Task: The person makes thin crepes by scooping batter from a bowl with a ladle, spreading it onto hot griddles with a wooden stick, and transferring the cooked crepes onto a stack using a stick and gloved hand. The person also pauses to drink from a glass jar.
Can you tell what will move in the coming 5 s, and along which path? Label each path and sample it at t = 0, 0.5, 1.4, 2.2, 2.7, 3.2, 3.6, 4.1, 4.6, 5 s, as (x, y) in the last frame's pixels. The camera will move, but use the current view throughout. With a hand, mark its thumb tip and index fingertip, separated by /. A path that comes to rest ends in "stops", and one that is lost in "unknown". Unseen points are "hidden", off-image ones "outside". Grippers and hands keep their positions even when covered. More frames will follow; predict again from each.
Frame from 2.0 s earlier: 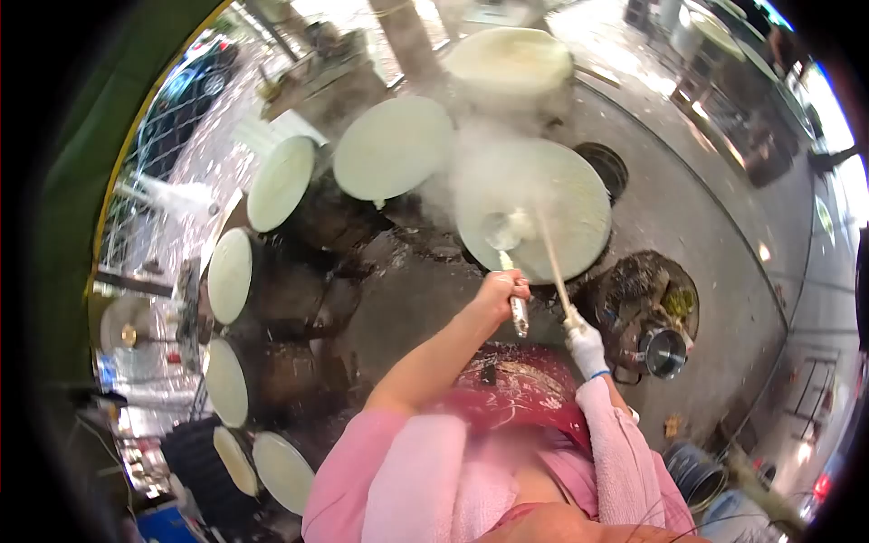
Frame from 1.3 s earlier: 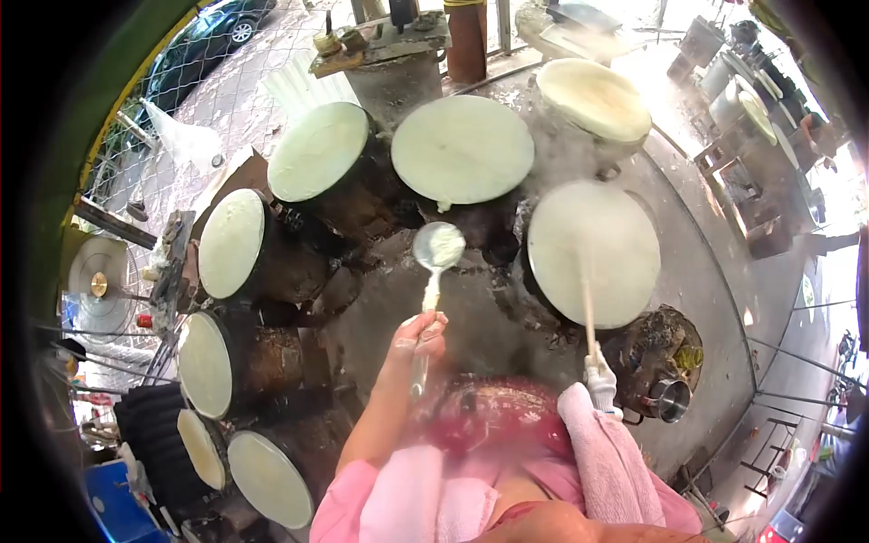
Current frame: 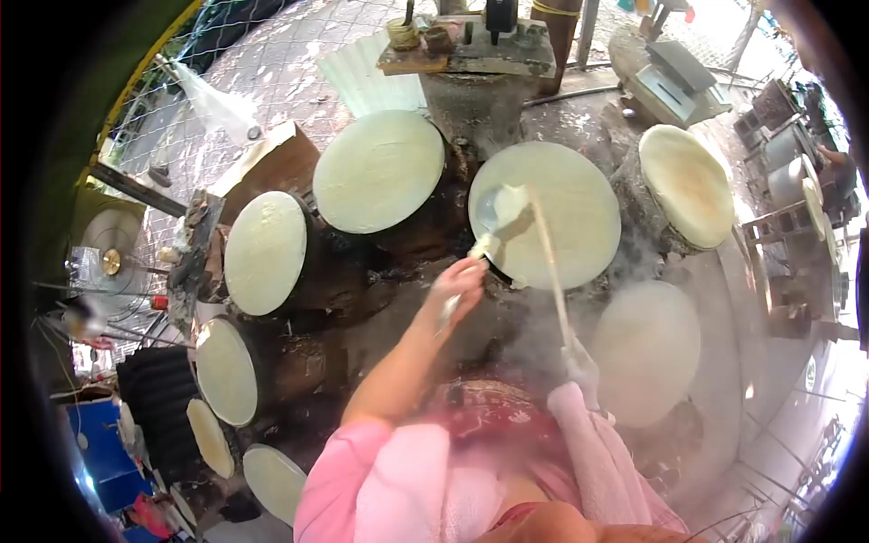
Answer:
metal ladle: (481, 247) (276, 340) (259, 519) outside outside outside outside outside outside outside
long wooden spreading stick: (553, 271) (475, 297) (199, 337) (151, 436) (152, 495) (228, 483) (237, 498) (302, 516) (391, 532) outside
thin round crepe: (225, 371) (225, 371) (225, 371) (201, 406) (166, 428) (208, 441) stops
left hand: (474, 270)/(479, 264) (282, 364)/(295, 371) (268, 524)/(261, 515) outside outside outside outside outside outside outside
right hand: (566, 349)/(573, 336) (472, 355)/(481, 344) (215, 328)/(214, 316) (171, 421)/(165, 415) (139, 458)/(138, 459) (214, 462)/(213, 466) (228, 480)/(224, 481) (315, 519)/(304, 509) (405, 529)/(398, 516) (401, 537)/(385, 532)

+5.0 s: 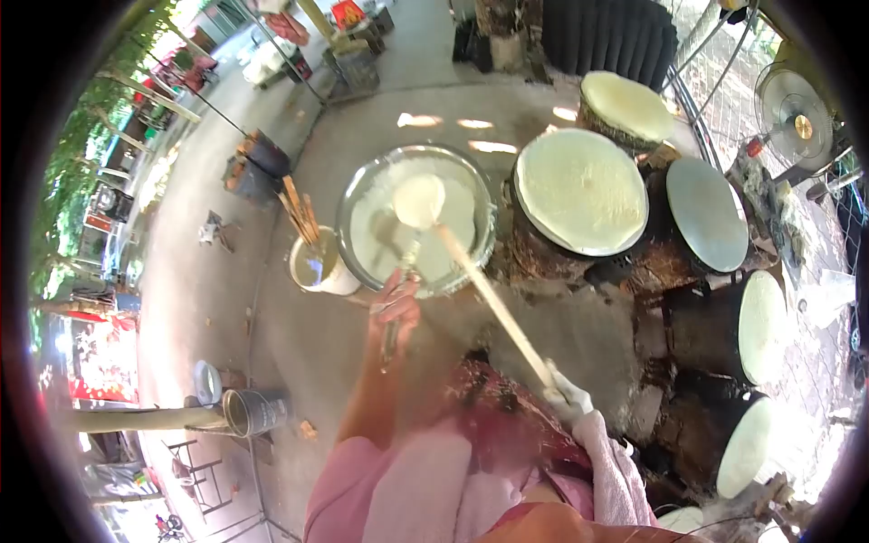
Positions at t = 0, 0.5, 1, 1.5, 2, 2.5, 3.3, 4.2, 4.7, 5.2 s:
metal ladle: (409, 255) (439, 167) (695, 217) (749, 206) (715, 156) (677, 175) (676, 196) (667, 219) (675, 185) (687, 247)
long wooden spreading stick: (498, 310) (634, 276) (714, 310) (753, 239) (745, 219) (746, 218) (734, 202) (728, 212) (740, 223) (745, 247)
left hand: (400, 278)/(415, 278) (437, 198)/(447, 216) (682, 215)/(688, 232) (751, 213)/(747, 221) (716, 177)/(710, 173) (681, 198)/(673, 203) (683, 216)/(682, 225) (676, 238)/(672, 246) (678, 203)/(671, 204) (685, 263)/(676, 263)
right hand: (548, 390)/(554, 365) (613, 359)/(629, 345) (690, 363)/(694, 359) (746, 280)/(753, 277) (744, 256)/(746, 259) (750, 254)/(744, 256) (748, 242)/(743, 247) (754, 240)/(747, 239) (762, 237)/(754, 236) (765, 270)/(757, 269)

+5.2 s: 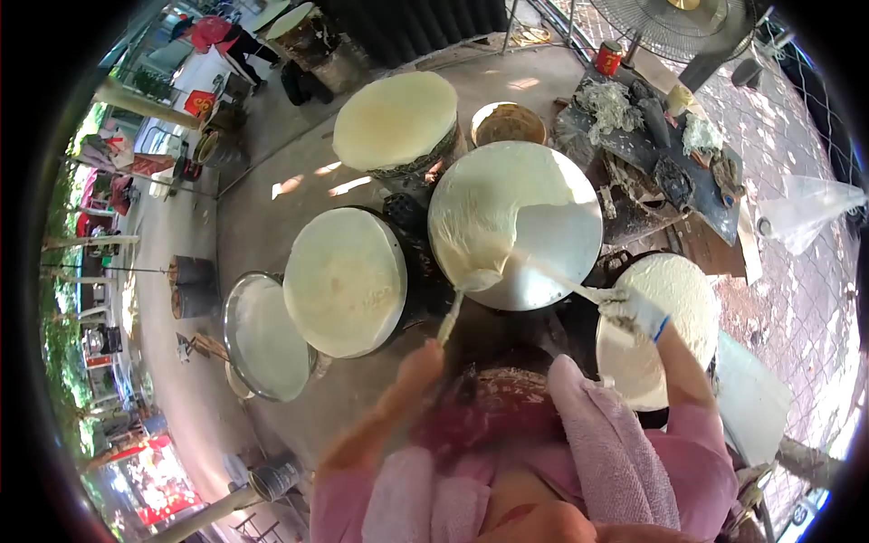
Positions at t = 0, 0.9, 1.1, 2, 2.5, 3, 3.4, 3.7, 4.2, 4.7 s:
metal ladle: (451, 318) (343, 327) (364, 329) (400, 336) (404, 343) (437, 306) (514, 207) (477, 260) (427, 294) (278, 383)
long wooden spreading stick: (557, 278) (484, 285) (523, 256) (567, 206) (599, 274) (571, 270) (562, 294) (518, 282) (566, 273) (438, 286)
left hand: (440, 349)/(432, 348) (351, 364)/(351, 368) (372, 370)/(372, 373) (407, 376)/(405, 380) (415, 378)/(413, 383) (443, 342)/(444, 348) (514, 222)/(508, 231) (486, 275)/(481, 282) (411, 309)/(418, 323) (275, 390)/(288, 392)
right hand: (601, 307)/(593, 301) (479, 321)/(489, 326) (531, 321)/(539, 330) (586, 266)/(613, 251) (584, 327)/(593, 314) (592, 327)/(586, 319) (571, 359)/(578, 346) (514, 348)/(514, 336) (556, 336)/(561, 325) (469, 351)/(473, 330)

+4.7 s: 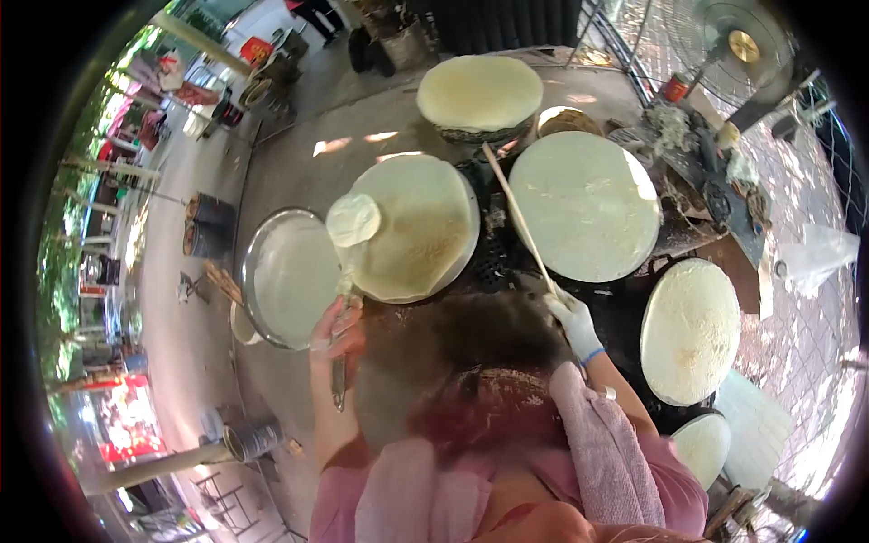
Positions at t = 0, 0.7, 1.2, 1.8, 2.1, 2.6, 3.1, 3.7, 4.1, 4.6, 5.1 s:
metal ladle: (344, 288) (229, 333) (250, 303) (302, 211) (355, 192) (381, 207) (301, 238) (296, 267) (297, 285) (297, 289) (324, 270)
long wooden spreading stick: (525, 233) (321, 266) outside (551, 87) (543, 82) (456, 216) (425, 206) (389, 213) (409, 211) (411, 207) (402, 231)
thin round crepe: (411, 227) (382, 224) (394, 78) (476, 92) stops
left hand: (335, 298)/(354, 301) (224, 349)/(235, 347) (244, 318)/(256, 314) (285, 238)/(306, 232) (351, 209)/(361, 217) (381, 229)/(368, 224) (299, 266)/(299, 271) (299, 291)/(297, 298) (306, 307)/(306, 314) (307, 310)/(307, 314) (320, 294)/(315, 296)
right hand: (547, 300)/(547, 285) (363, 272)/(350, 256) (370, 18)/(370, 6) (521, 99)/(528, 98) (526, 95)/(534, 98) (470, 270)/(491, 246) (414, 269)/(431, 269) (416, 254)/(425, 254) (445, 233)/(441, 228) (448, 218)/(447, 217) (448, 237)/(445, 240)

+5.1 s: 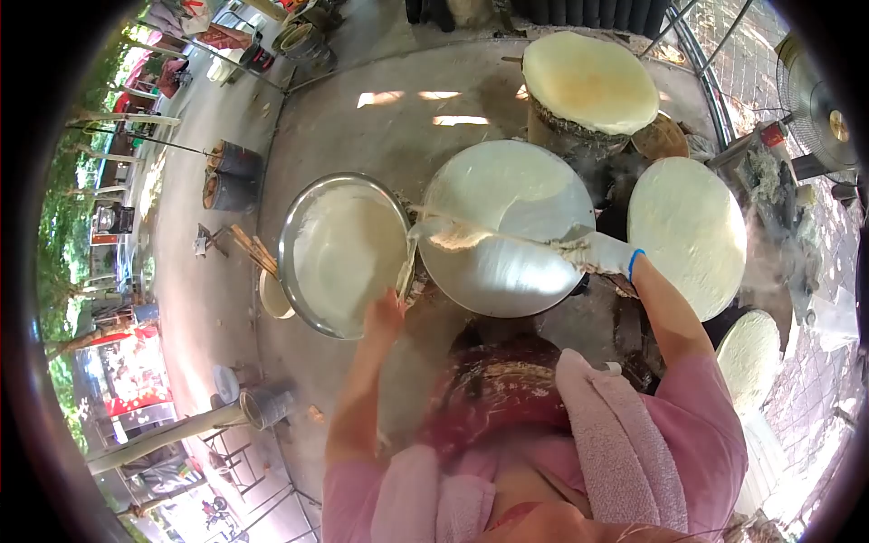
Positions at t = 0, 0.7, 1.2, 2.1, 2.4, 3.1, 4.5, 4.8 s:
metal ladle: (406, 269) (340, 308) (315, 333) (367, 366) (368, 375) (401, 361) (423, 282) (538, 330)
long wooden spreading stick: (513, 238) (427, 260) (466, 282) (558, 238) (570, 175) (584, 295) (505, 327) (686, 387)
left hand: (401, 299)/(393, 300) (348, 342)/(348, 346) (331, 358)/(332, 360) (392, 388)/(391, 392) (393, 397)/(393, 400) (420, 381)/(422, 385) (400, 299)/(402, 304) (512, 328)/(532, 345)
right hand: (569, 257)/(561, 258) (432, 306)/(440, 309) (482, 336)/(493, 341) (594, 296)/(606, 274) (583, 203)/(598, 184) (595, 328)/(590, 318) (515, 383)/(523, 366) (635, 431)/(644, 417)

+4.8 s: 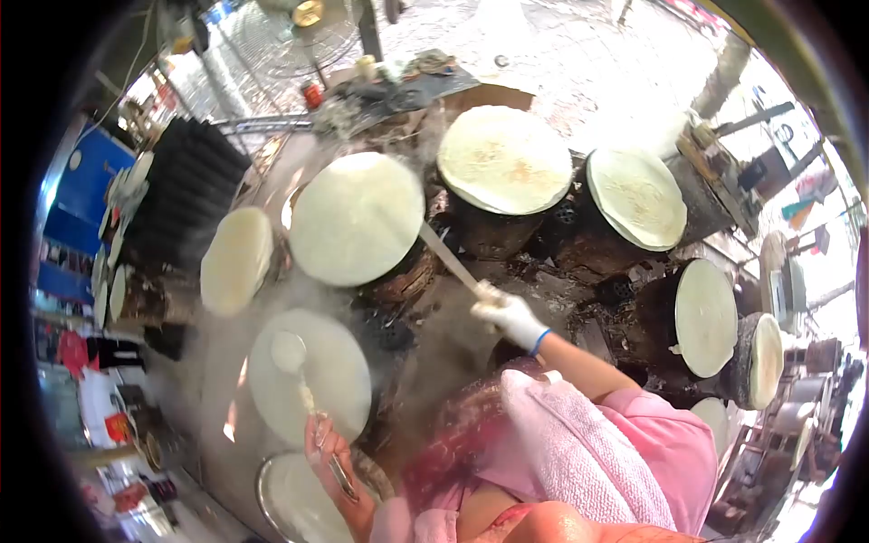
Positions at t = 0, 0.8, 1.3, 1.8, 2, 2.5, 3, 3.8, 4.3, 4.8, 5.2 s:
metal ladle: (310, 405) (396, 202) (424, 154) (515, 140) (541, 147) (537, 157) (564, 170) (677, 307) (557, 438) (340, 520) (353, 505)
long wooden spreading stick: (443, 251) (461, 114) (668, 43) (606, 183) (614, 200) (628, 183) (732, 94) (771, 415) (752, 380) (419, 439) (416, 463)
thin round crepe: (505, 159) (516, 141) (653, 78) (650, 178) (652, 180) (660, 167) (732, 162) (766, 362) (769, 364) hidden hidden
left hand: (305, 422)/(317, 413) (387, 222)/(406, 218) (411, 166)/(427, 166) (501, 149)/(517, 153) (529, 156)/(546, 160) (525, 169)/(545, 173) (554, 174)/(570, 183) (668, 318)/(680, 329) (554, 459)/(572, 456) (354, 532)/(355, 536) (361, 511)/(366, 517)
right hand: (478, 312)/(477, 297) (513, 147)/(509, 135) (680, 62)/(680, 50) (638, 203)/(636, 190) (638, 219)/(639, 206) (662, 201)/(658, 186) (761, 145)/(762, 128) (760, 400)/(756, 406) (737, 380)/(745, 384) (488, 477)/(481, 456) (477, 493)/(466, 473)

